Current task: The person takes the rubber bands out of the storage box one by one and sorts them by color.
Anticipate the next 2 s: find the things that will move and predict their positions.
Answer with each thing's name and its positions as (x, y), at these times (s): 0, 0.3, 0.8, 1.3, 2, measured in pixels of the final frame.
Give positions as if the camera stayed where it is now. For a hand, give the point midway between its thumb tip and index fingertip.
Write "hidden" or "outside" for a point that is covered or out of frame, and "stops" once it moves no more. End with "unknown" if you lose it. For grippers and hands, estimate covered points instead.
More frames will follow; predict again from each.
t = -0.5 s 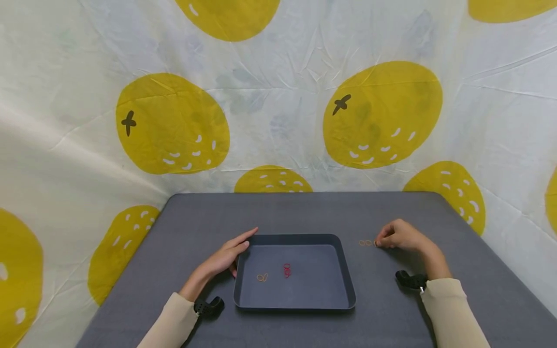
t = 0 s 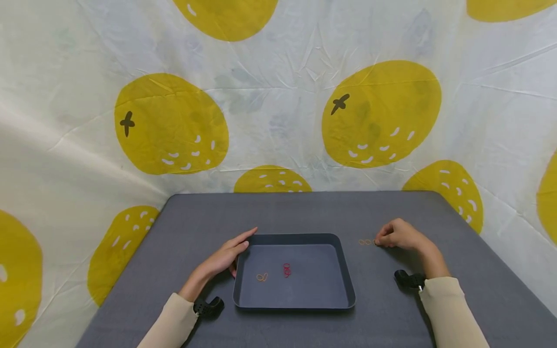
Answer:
right hand: (382, 245) (382, 244) (383, 245) (382, 244) (376, 230)

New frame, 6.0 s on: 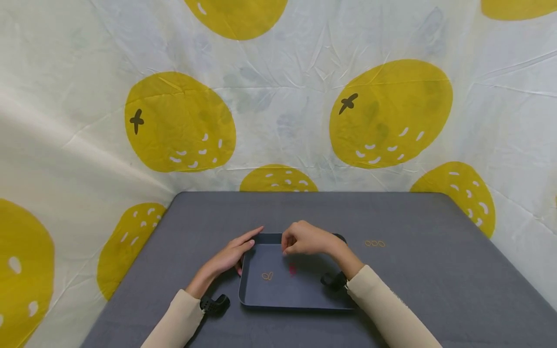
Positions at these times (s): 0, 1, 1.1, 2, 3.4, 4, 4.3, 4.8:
orange rubber band: (265, 276) (265, 276) (265, 276) (262, 277) (273, 266) (298, 251) (316, 244) (340, 235)
right hand: (290, 256) (268, 277) (268, 277) (268, 280) (279, 266) (305, 253) (322, 247) (345, 236)

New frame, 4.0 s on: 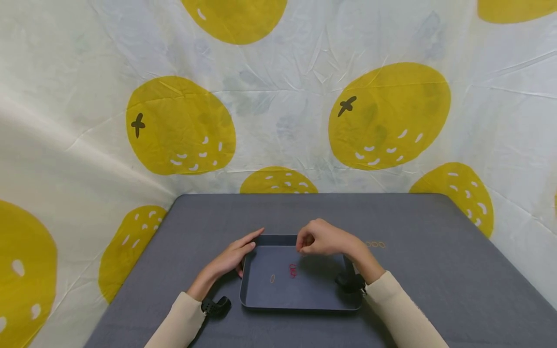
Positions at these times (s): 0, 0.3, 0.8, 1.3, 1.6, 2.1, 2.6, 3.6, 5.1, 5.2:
orange rubber band: (298, 252) (316, 245) (339, 236) (363, 230) (379, 231) (389, 242) stops
right hand: (305, 255) (322, 248) (345, 237) (370, 231) (386, 232) (397, 241) (395, 243) (393, 241) (392, 236) (391, 235)

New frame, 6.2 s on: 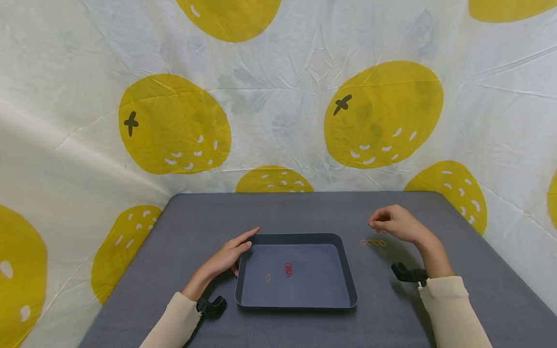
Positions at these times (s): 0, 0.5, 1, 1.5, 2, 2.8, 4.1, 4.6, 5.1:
right hand: (375, 226) (370, 228) (365, 228) (359, 230) (354, 231) (338, 234) (292, 258) (294, 263) (295, 264)

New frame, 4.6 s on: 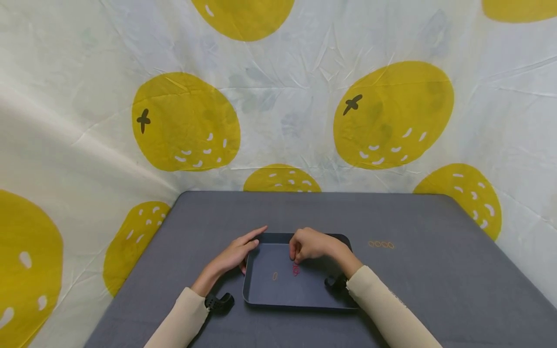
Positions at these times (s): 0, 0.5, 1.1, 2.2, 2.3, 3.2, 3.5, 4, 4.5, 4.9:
red rubber band: (296, 264) (296, 264) (295, 263) (306, 243) (309, 240) (360, 228) (379, 229) (399, 234) (401, 244) (399, 246)
right hand: (301, 263) (302, 263) (300, 263) (310, 245) (313, 242) (367, 229) (386, 230) (404, 234) (408, 245) (406, 248)

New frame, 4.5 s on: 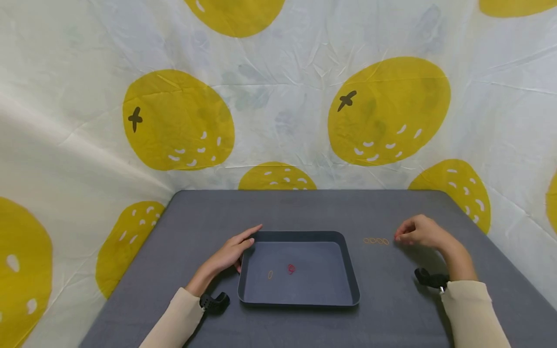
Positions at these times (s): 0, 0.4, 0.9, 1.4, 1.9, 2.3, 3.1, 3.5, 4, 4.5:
right hand: (403, 242) (401, 245) (400, 243) (400, 242) (400, 242) (400, 243) (400, 238) (399, 237) (394, 231) (390, 227)

